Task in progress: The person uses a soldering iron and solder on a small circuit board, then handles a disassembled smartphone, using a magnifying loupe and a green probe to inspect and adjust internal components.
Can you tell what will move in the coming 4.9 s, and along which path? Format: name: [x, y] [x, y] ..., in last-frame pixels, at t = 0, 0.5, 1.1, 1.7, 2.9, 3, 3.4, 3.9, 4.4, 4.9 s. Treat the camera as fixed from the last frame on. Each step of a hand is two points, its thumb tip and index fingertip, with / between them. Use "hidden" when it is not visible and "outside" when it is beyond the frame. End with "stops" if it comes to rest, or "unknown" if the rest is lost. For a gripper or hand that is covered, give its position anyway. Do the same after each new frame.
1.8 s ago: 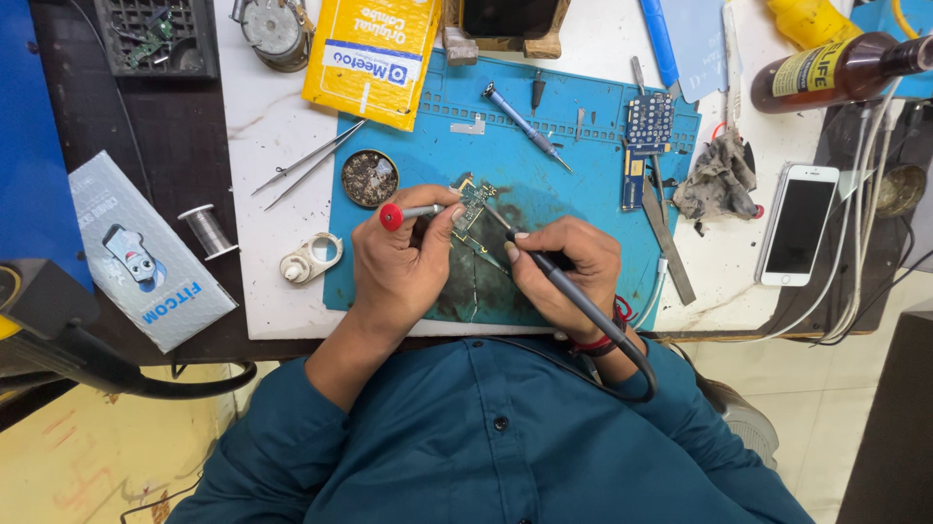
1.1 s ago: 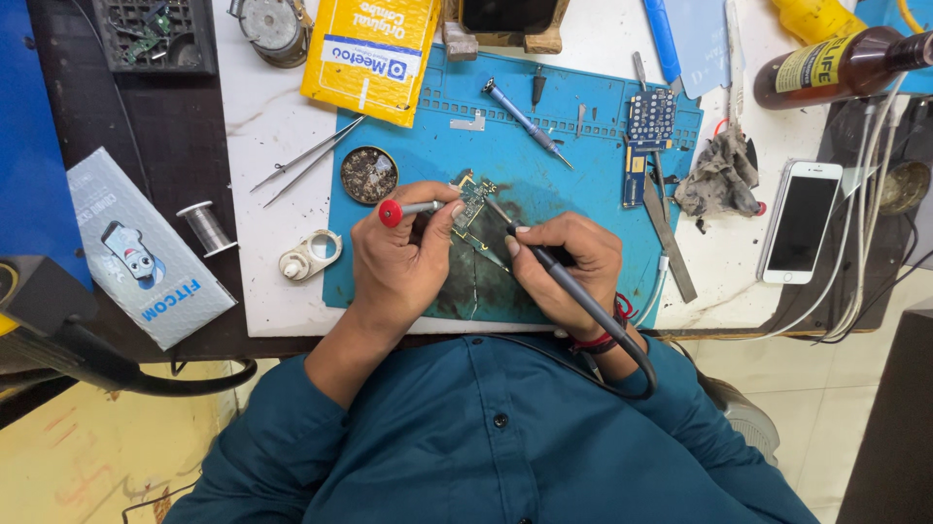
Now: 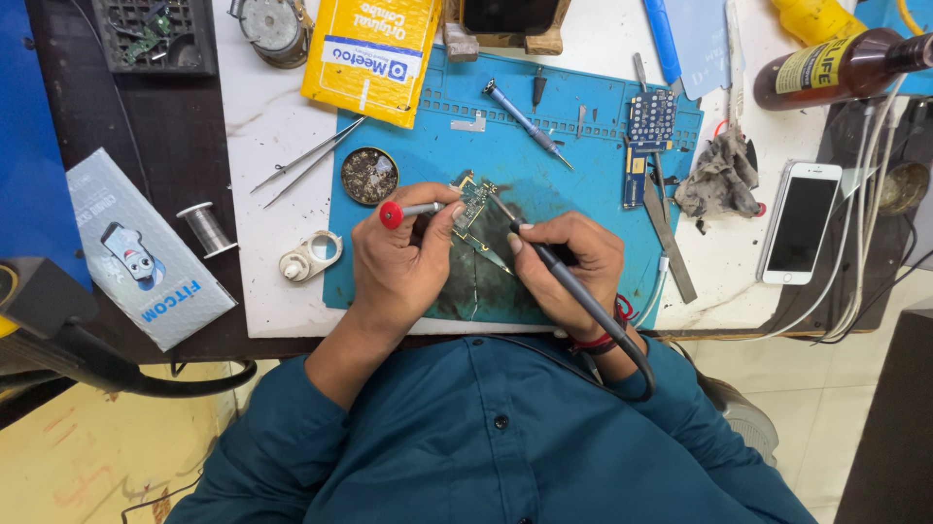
soldering iron: [558, 271] [565, 269] [563, 269] [564, 269] [580, 310] [582, 311] [579, 300] [578, 284] [575, 275] [573, 274]
small green circuit board: [472, 207] [475, 204] [476, 205] [476, 206] [485, 240] [486, 239] [484, 232] [485, 217] [484, 211] [483, 208]

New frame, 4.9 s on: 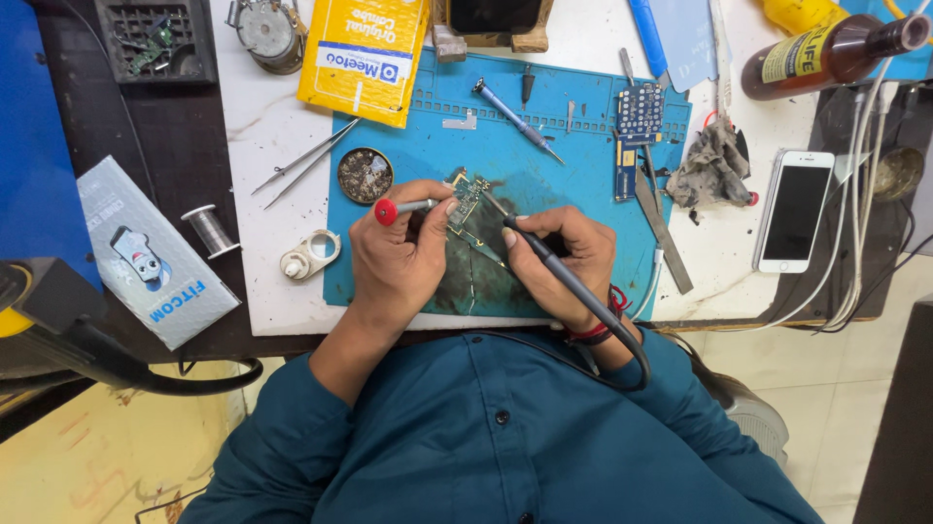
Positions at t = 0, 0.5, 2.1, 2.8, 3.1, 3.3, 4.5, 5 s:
soldering iron: [553, 263] [561, 273] hidden [26, 133] stops
red-capped screwdriver: [411, 207] [411, 202] [263, 414] [381, 324] [377, 304] [425, 273] [594, 176] [594, 176]
small green circuit board: [465, 204] [464, 213] hidden [509, 219] stops
white smartphone body: [795, 213] [795, 213] [795, 213] [795, 213] [795, 213] [790, 215] [509, 300] [500, 306]
left hand: [453, 200]/[445, 191] [450, 197]/[443, 189] [311, 390]/[301, 382] [415, 329]/[417, 321] [404, 312]/[417, 320] [444, 285]/[460, 301] [462, 323]/[448, 278] [465, 323]/[467, 253]

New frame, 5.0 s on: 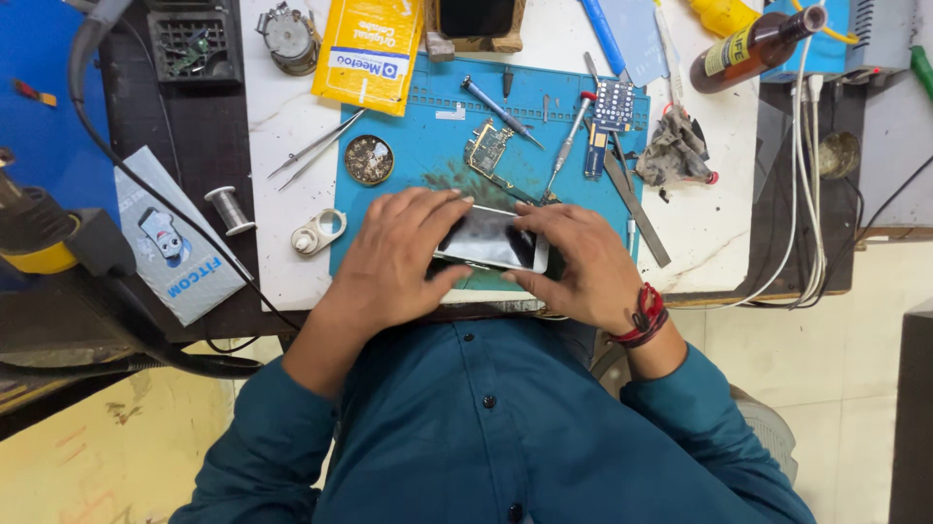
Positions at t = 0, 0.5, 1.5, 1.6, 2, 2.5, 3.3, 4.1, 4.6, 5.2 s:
white smartphone body: [493, 245] [493, 238] [492, 235] [492, 235] [491, 236] [490, 235] [494, 236] [493, 230] [483, 229] [482, 228]
phone screen panel: hidden [508, 195] [509, 193] [509, 193] [509, 193] [510, 193] [504, 187] [576, 74] stops
left hand: [462, 270]/[462, 199] [463, 194]/[461, 176] [463, 190]/[457, 177] [464, 191]/[458, 178] [465, 191]/[457, 178] [463, 191]/[457, 178] [462, 191]/[456, 162] [451, 194]/[456, 168] [462, 206]/[467, 190] [465, 209]/[468, 192]
right hand: [513, 278]/[518, 224] [589, 237]/[591, 226] [562, 239]/[528, 227] [564, 238]/[530, 226] [563, 236]/[529, 227] [569, 235]/[530, 227] [552, 195]/[558, 184] [554, 190]/[561, 186] [499, 236]/[506, 227] [497, 231]/[508, 223]

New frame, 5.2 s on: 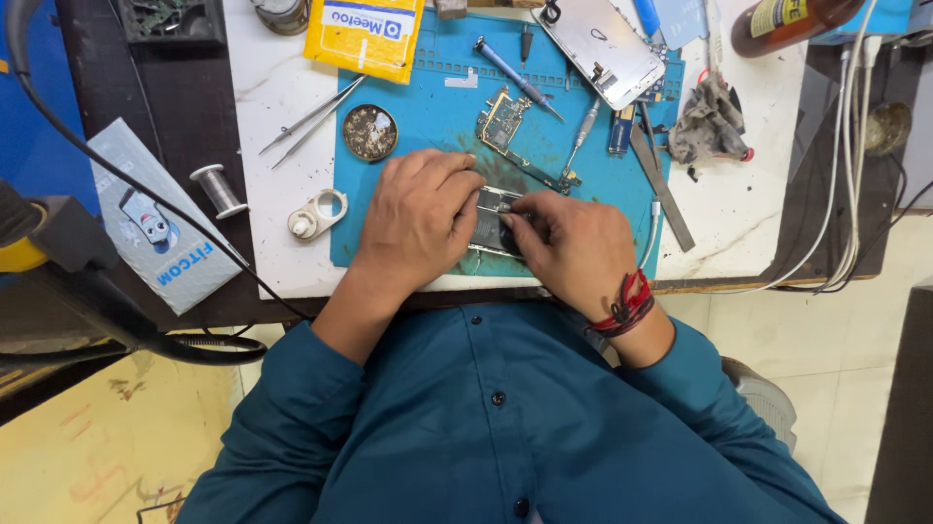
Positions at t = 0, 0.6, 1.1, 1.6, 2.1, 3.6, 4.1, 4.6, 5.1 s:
right hand: [508, 221]/[520, 212] [505, 215]/[521, 213] [505, 237]/[514, 206] [505, 239]/[515, 225] [503, 226]/[509, 214] [504, 223]/[518, 221] [501, 241]/[503, 218] [487, 261]/[503, 218] [494, 245]/[529, 183]

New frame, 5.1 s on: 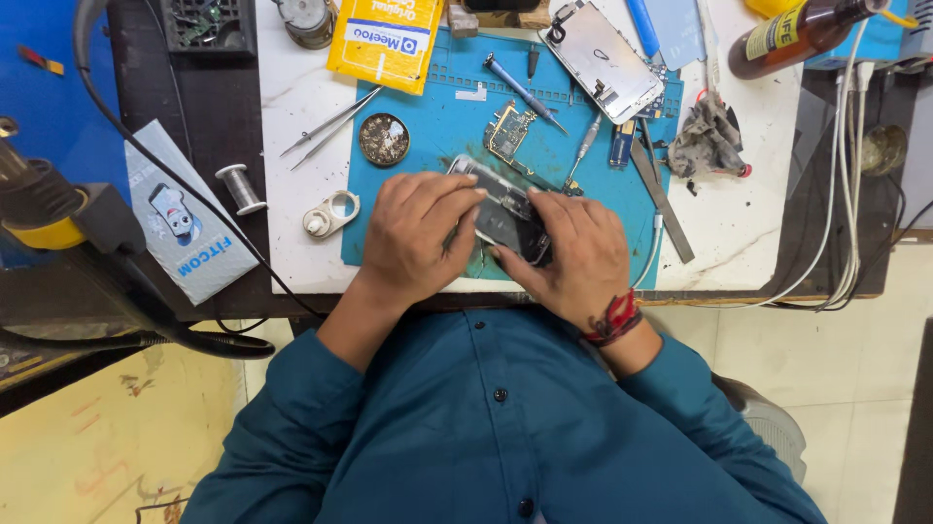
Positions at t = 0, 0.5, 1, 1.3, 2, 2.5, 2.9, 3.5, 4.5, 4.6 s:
white smartphone body: [500, 210] [482, 186] [475, 179] [471, 176] [470, 177] [469, 177] [474, 177] [461, 167] [459, 154] [460, 153]
metal tweezers: [329, 128] [329, 128] [331, 105] [317, 123] [387, 164] stops
white magnifying loupe: [331, 214] [331, 214] [331, 214] [331, 214] [326, 215] [322, 215] [426, 226] [471, 198] [481, 178] [482, 177]
yellow Meetoo packet: [385, 39] [385, 39] [385, 39] [353, 22] [378, 39] stops
left hand: [470, 212]/[475, 193] [336, 165]/[321, 136] [311, 130]/[302, 132] [308, 155]/[295, 152] [381, 203]/[353, 186] [339, 228]/[308, 196] [437, 244]/[416, 208] [476, 223]/[463, 178] [485, 208]/[470, 167] [485, 208]/[470, 167]
right hand: [498, 249]/[532, 190] [474, 253]/[521, 168] [483, 254]/[517, 181] [480, 250]/[514, 183] [476, 255]/[511, 187] [475, 251]/[512, 187] [495, 242]/[512, 199] [507, 216]/[514, 189] stops

